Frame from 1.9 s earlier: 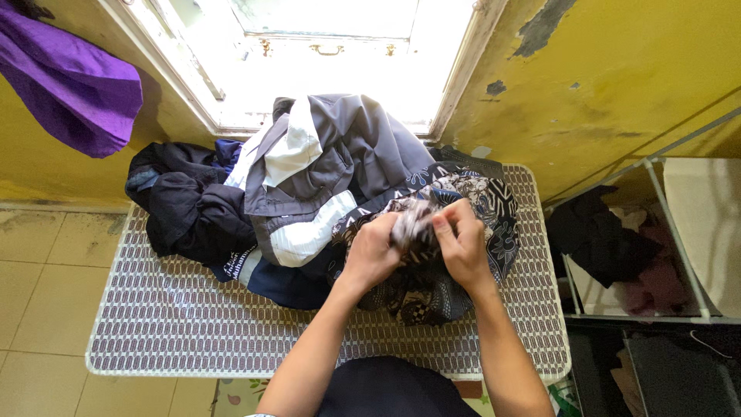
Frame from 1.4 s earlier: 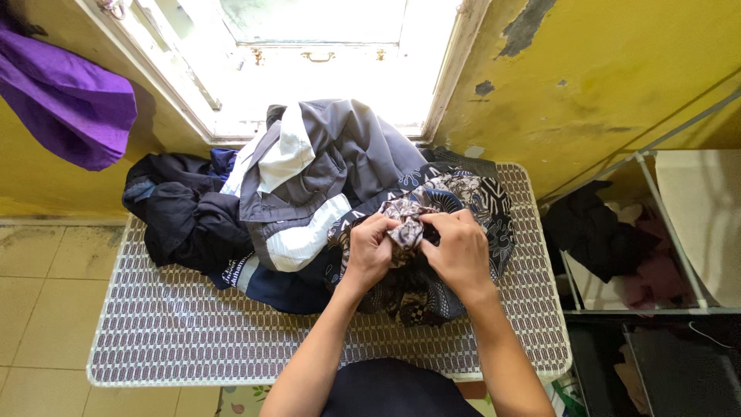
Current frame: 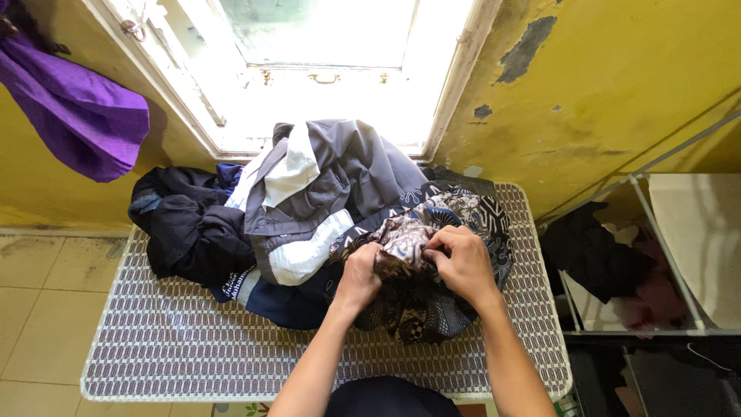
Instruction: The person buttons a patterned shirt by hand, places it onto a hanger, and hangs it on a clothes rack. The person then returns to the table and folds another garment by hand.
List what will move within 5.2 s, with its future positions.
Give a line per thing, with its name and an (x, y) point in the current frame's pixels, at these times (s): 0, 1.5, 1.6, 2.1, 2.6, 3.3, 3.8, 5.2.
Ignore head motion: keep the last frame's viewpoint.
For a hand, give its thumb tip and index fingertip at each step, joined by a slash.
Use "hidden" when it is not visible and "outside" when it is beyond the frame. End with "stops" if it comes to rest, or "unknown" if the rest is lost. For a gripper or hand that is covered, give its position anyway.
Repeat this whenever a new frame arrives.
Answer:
black and brown patterned shirt: (419, 261) (419, 261) (418, 260) (416, 261) (416, 257) (419, 259) (416, 258) (436, 255)
left hand: (371, 264)/(379, 252) (367, 261)/(361, 266) (371, 265)/(361, 269) (375, 260)/(381, 252) (375, 248)/(379, 241) (333, 261)/(343, 260) (399, 250)/(390, 246) (375, 236)/(374, 234)
right hand: (430, 252)/(432, 246) (438, 225)/(438, 217) (441, 222)/(439, 216) (419, 246)/(417, 234) (415, 265)/(421, 257) (483, 211)/(483, 213) (431, 214)/(431, 219) (380, 271)/(388, 244)

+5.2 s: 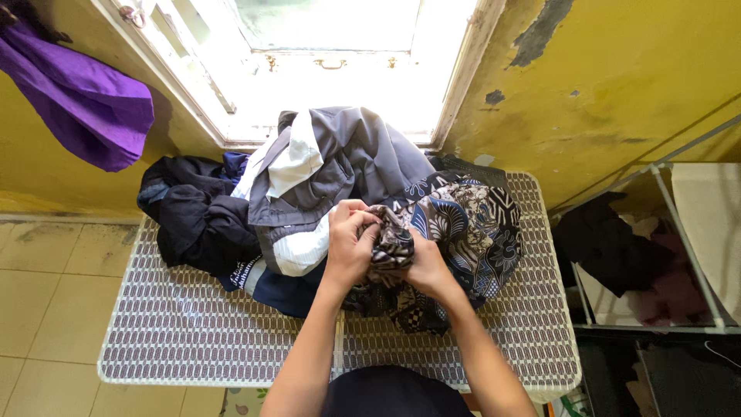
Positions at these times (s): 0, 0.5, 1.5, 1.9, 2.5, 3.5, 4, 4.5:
black and brown patterned shirt: (440, 246) (428, 246) (419, 249) (422, 249) (432, 249) (459, 268) (465, 261) (416, 233)
left hand: (377, 227)/(376, 224) (335, 202)/(336, 205) (384, 239)/(394, 248) (396, 243)/(394, 252) (382, 244)/(373, 226) (445, 211)/(460, 177) (447, 216)/(444, 210) (336, 232)/(373, 170)
right hand: (382, 261)/(391, 234) (405, 267)/(411, 227) (409, 267)/(420, 251) (427, 258)/(419, 253) (474, 232)/(474, 207) (498, 244)/(483, 229) (533, 210)/(527, 208) (462, 165)/(456, 162)

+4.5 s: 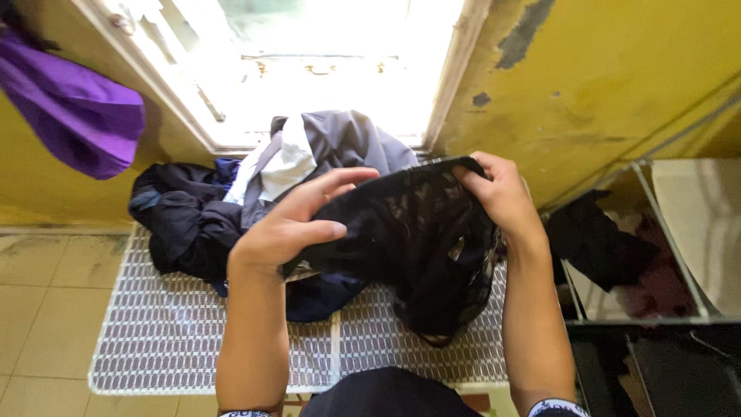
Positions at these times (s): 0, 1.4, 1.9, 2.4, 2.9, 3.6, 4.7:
black and brown patterned shirt: (417, 237) (400, 240) (404, 242) (403, 242) (409, 242) (408, 243) (406, 248)
left hand: (343, 237)/(376, 178) (366, 220)/(347, 198) (343, 235)/(339, 232) (370, 226)/(362, 218) (398, 226)/(390, 222) (386, 235)/(387, 222) (384, 235)/(380, 239)
right hand: (458, 172)/(451, 170) (408, 198)/(425, 166) (443, 203)/(445, 199) (432, 202)/(436, 200) (402, 220)/(401, 221) (416, 232)/(420, 227) (406, 237)/(405, 234)

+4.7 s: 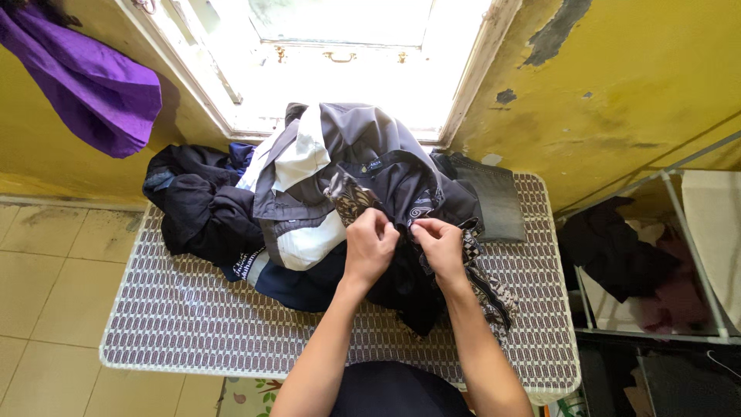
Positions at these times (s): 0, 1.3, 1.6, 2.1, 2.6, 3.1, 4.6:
left hand: (388, 222)/(384, 227) (399, 223)/(395, 222) (406, 226)/(403, 223) (406, 225)/(408, 222) (406, 222)/(407, 221) (404, 225)/(404, 223) (405, 231)/(408, 222)

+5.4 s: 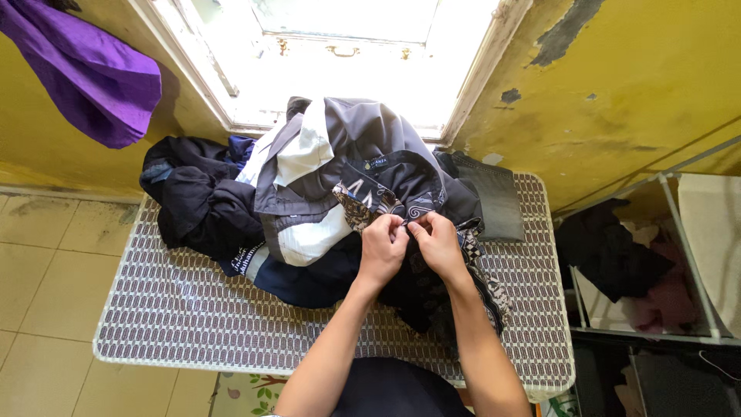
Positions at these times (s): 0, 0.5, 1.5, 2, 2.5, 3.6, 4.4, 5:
black and brown patterned shirt: (415, 241) (411, 240) (409, 227) (398, 226) (401, 220) (406, 229) stops
left hand: (402, 225)/(401, 223) (391, 230)/(395, 229) (395, 159)/(396, 153) (397, 176)/(398, 173) (395, 215)/(393, 215) (413, 248)/(411, 247) (408, 245)/(404, 242) (415, 252)/(412, 251)
right hand: (410, 223)/(411, 226) (409, 236)/(417, 228) (405, 161)/(402, 147) (401, 164)/(400, 153) (411, 207)/(411, 199) (410, 249)/(413, 240) (416, 243)/(420, 248) (422, 247)/(429, 248)

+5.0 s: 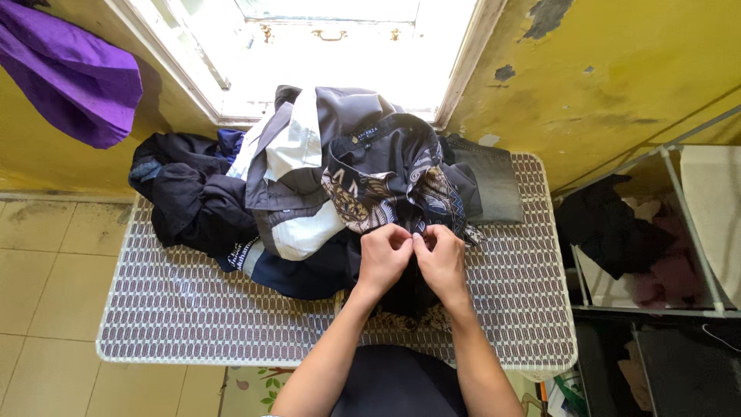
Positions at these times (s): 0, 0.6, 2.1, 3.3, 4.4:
left hand: (410, 239)/(407, 238) (406, 233)/(407, 232) (400, 226)/(398, 224) (401, 226)/(401, 227) (387, 235)/(388, 228)
right hand: (417, 234)/(424, 234) (417, 232)/(414, 234) (407, 230)/(409, 230) (411, 226)/(410, 230) (406, 236)/(415, 229)

